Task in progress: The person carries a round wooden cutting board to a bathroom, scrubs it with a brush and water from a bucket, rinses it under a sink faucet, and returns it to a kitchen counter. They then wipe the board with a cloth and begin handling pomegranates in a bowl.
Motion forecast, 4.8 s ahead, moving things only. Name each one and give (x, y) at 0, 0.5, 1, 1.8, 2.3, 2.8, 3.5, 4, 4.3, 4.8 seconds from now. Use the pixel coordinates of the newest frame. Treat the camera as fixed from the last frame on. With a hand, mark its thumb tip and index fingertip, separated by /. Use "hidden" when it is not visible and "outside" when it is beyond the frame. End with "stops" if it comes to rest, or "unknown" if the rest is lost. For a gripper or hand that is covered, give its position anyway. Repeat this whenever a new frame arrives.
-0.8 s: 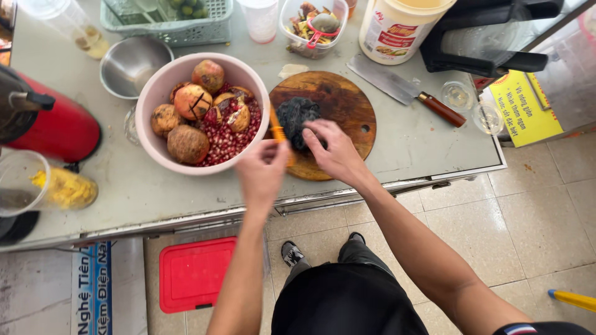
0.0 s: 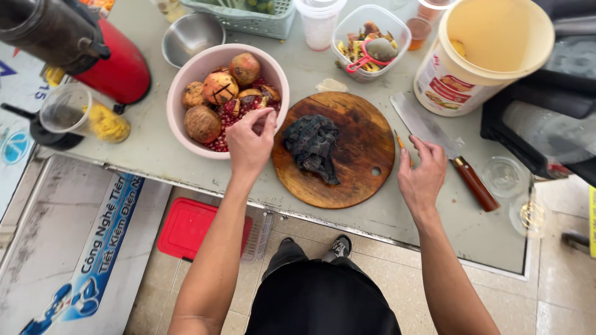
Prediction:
small orange-handled knife: (401, 146) (399, 164) (399, 164) hidden hidden hidden hidden hidden hidden hidden
dark crumpled cloth: (312, 144) (312, 144) (312, 144) (395, 148) (365, 155) stops
pink bowl of pomegranates: (228, 100) (228, 100) (245, 112) (240, 117) (243, 117) (230, 113) stops
clear plastic tub with peels and red strainer: (370, 43) (370, 43) (370, 43) (370, 43) (367, 50) (338, 125) stops
broken pomegranate segment: (238, 106) (238, 106) (238, 106) (238, 106) (238, 106) (238, 106) (236, 111) (221, 98) (221, 110) (228, 110)
left hand: (275, 114)/(272, 109) (208, 105)/(205, 102) (192, 85)/(189, 88) (193, 92)/(203, 99) (195, 95)/(202, 99) (192, 88)/(180, 73) (215, 98)/(217, 88) (235, 108)/(231, 92) (238, 112)/(236, 92) (245, 117)/(239, 105)
right hand: (402, 153)/(410, 139) (266, 121)/(265, 108) (245, 128)/(251, 103) (404, 152)/(416, 143) (404, 68)/(398, 74) (399, 136)/(408, 145) (252, 124)/(260, 102) (242, 120)/(255, 100) (244, 110)/(248, 96) (250, 103)/(252, 103)

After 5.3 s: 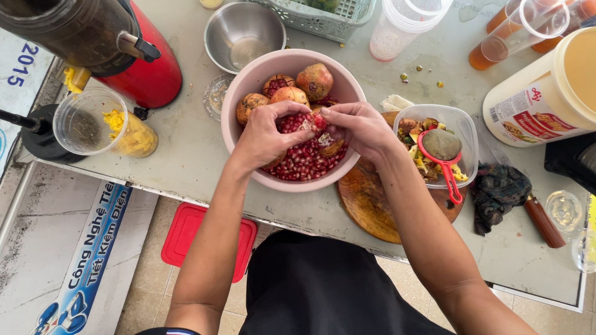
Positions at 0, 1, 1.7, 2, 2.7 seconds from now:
left hand: (313, 134)/(308, 112) (304, 110)/(308, 109) (302, 117)/(305, 115) (298, 111)/(302, 113) (290, 108)/(294, 110)
right hand: (325, 110)/(319, 115) (319, 110)/(315, 100) (318, 109)/(312, 103) (309, 120)/(312, 106) (318, 118)/(313, 102)

